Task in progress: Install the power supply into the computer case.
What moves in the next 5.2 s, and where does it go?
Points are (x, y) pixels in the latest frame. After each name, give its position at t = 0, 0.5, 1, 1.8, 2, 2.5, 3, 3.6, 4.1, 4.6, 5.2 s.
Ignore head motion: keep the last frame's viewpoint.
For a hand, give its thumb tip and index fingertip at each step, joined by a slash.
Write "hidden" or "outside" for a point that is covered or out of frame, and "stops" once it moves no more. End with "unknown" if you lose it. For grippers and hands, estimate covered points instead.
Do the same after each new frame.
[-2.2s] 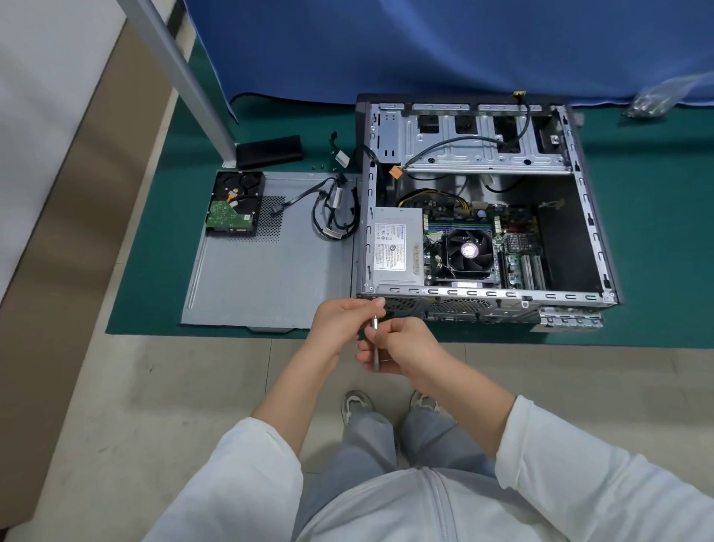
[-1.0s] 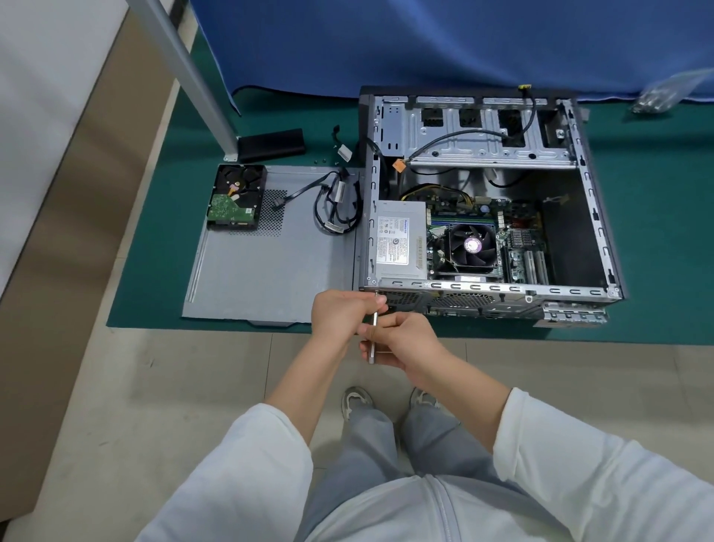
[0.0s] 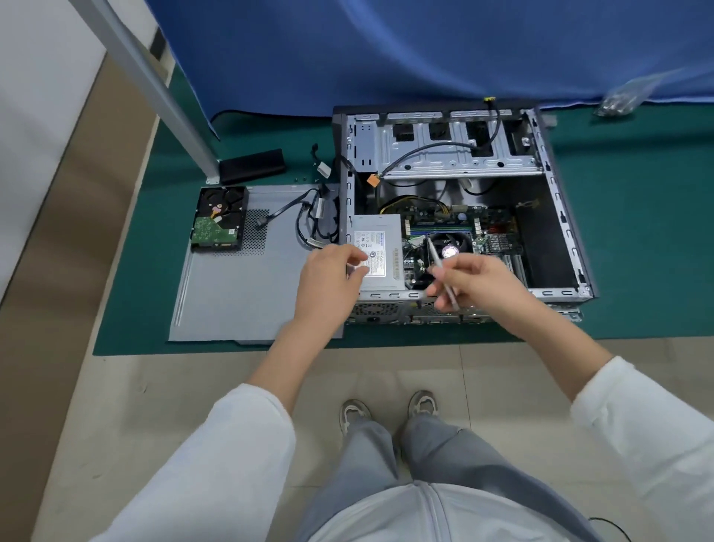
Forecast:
silver screwdriver: (443, 275) (453, 259) (423, 269) (423, 288) (421, 296) (414, 350) (407, 347) stops
left hand: (364, 263)/(364, 256) (377, 254)/(377, 256) (395, 255)/(395, 251) (397, 267)/(395, 263) (398, 271)/(397, 267) (405, 309)/(412, 310) (403, 307)/(408, 308) (408, 310)/(412, 312) (415, 312)/(405, 312) stops
right hand: (432, 273)/(429, 278) (444, 252)/(438, 258) (417, 277)/(417, 273) (420, 291)/(415, 294) (416, 296)/(413, 304) (399, 345)/(409, 347) (389, 340)/(412, 340) (393, 335)/(405, 339) (389, 343)/(405, 338) (391, 337)/(391, 342) (388, 338)/(391, 342)

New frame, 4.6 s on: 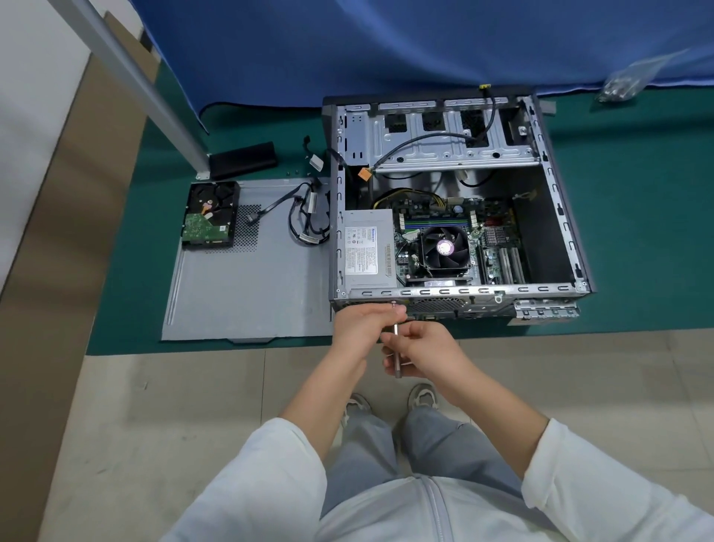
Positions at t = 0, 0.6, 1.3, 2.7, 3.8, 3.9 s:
silver screwdriver: (396, 343) (398, 343) (401, 343) (427, 337) (370, 118) (371, 121)
left hand: (404, 309)/(401, 309) (407, 311)/(402, 307) (409, 306)/(400, 307) (410, 303)/(411, 311) (265, 158)/(274, 162) (278, 155)/(282, 160)
right hand: (383, 337)/(383, 342) (380, 338)/(383, 343) (383, 338)/(389, 338) (406, 322)/(408, 332) (356, 107)/(359, 116) (356, 113)/(359, 119)

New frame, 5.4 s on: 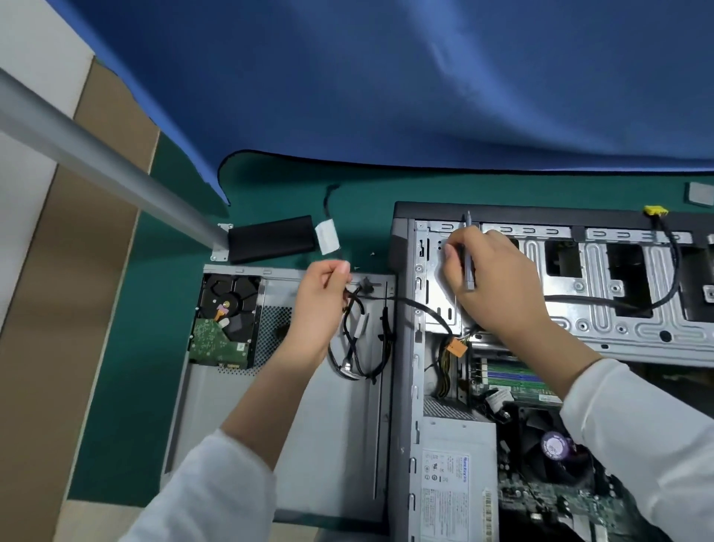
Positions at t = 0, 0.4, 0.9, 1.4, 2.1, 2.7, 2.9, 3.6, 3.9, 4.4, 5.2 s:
silver screwdriver: (467, 255) (469, 255) (537, 354) outside outside outside outside outside outside outside outside
black cable with white label: (328, 237) (319, 321) (320, 307) stops
left hand: (342, 264)/(348, 265) (343, 331)/(345, 335) (371, 345)/(378, 346) outside outside outside outside (402, 535)/(406, 540) (400, 522)/(405, 532) (401, 524)/(401, 529) (410, 527)/(400, 521)
right hand: (448, 250)/(450, 250) (449, 250)/(449, 249) (502, 323)/(470, 327) outside outside outside outside outside outside outside outside

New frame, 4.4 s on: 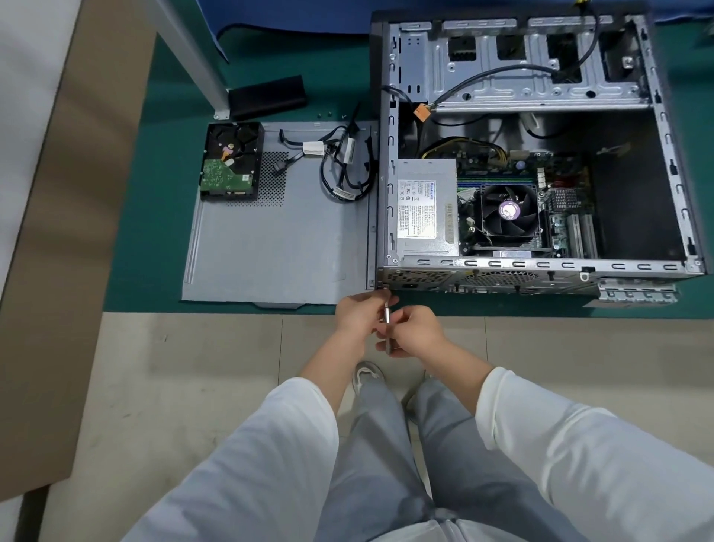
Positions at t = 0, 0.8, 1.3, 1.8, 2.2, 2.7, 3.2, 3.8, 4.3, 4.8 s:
silver screwdriver: (387, 324) (384, 323) (389, 325) (385, 325) (387, 324) (390, 325) (389, 325) (387, 321) (389, 325) (313, 262)
left hand: (388, 295)/(388, 297) (396, 297)/(388, 296) (392, 300)/(392, 297) (394, 301)/(390, 306) (398, 295)/(390, 305) (392, 297)/(390, 300) (392, 296)/(392, 300) (371, 301)/(378, 293) (385, 307)/(386, 312) (310, 244)/(318, 239)
right hand: (381, 329)/(388, 327) (378, 325)/(383, 325) (381, 319)/(383, 322) (387, 320)/(385, 318) (381, 318)/(384, 319) (377, 321)/(390, 321) (384, 315)/(379, 320) (379, 314)/(379, 319) (380, 326)/(387, 331) (390, 188)/(380, 196)

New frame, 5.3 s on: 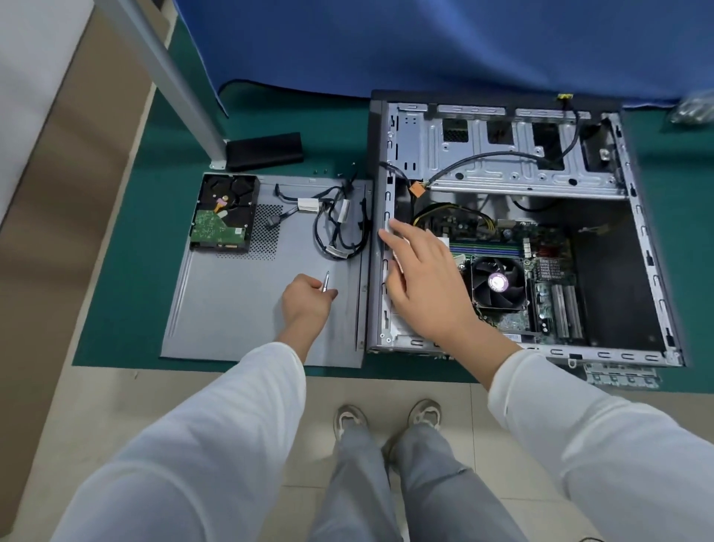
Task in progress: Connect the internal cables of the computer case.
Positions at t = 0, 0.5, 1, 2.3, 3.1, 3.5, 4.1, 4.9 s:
silver screwdriver: (324, 288) (332, 293) (344, 298) (344, 298) hidden hidden hidden hidden
black cable with orange connector: (477, 158) (477, 158) (477, 158) (477, 158) (477, 158) (509, 156) (492, 126) (571, 143)
left hand: (334, 288)/(320, 285) (373, 247)/(377, 239) (456, 244)/(448, 237) (448, 248)/(443, 241) (473, 255)/(470, 252) (499, 158)/(504, 137) (533, 139)/(548, 144) (515, 198)/(521, 180)
right hand: (393, 262)/(386, 233) (406, 267)/(392, 240) (493, 278)/(488, 249) (468, 268)/(457, 248) (481, 266)/(469, 246) (550, 230)/(554, 212) (554, 230)/(569, 204) (558, 234)/(554, 235)

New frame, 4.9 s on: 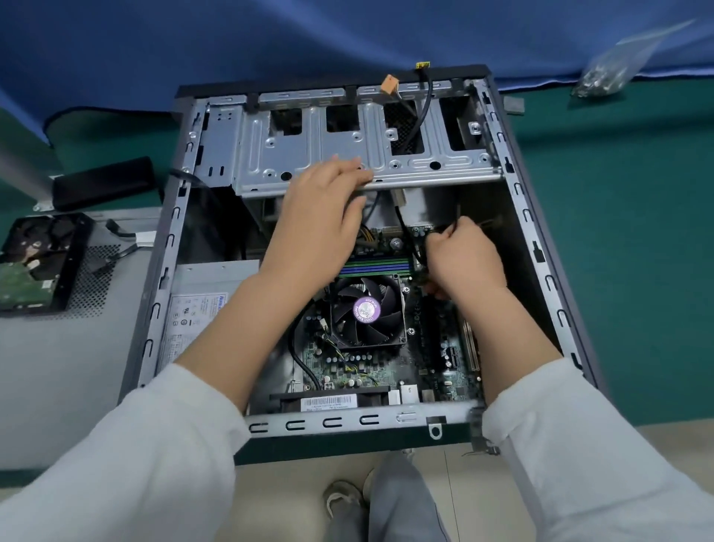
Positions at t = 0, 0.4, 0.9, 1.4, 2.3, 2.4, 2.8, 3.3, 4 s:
black cable with orange connector: (408, 110) (447, 204) (407, 302) (382, 309) stops
black cable with yellow connector: (427, 103) (427, 103) (427, 103) (428, 102) (391, 116) (406, 130) (424, 211) (373, 278) (393, 266)
left hand: (359, 192)/(368, 170) (341, 201)/(364, 171) (327, 202)/(361, 191) (335, 234)/(362, 235) (386, 209)/(389, 210) (397, 222)/(401, 218) (395, 219)/(397, 219) (338, 279)/(350, 266) (348, 244)/(350, 221)
right hand: (440, 233)/(443, 236) (438, 211)/(432, 232) (447, 313)/(416, 285) (423, 83)/(437, 107) (391, 126)/(398, 128) (395, 123)/(403, 128) (416, 130)/(421, 125) (380, 336)/(394, 306) (390, 274)/(430, 289)

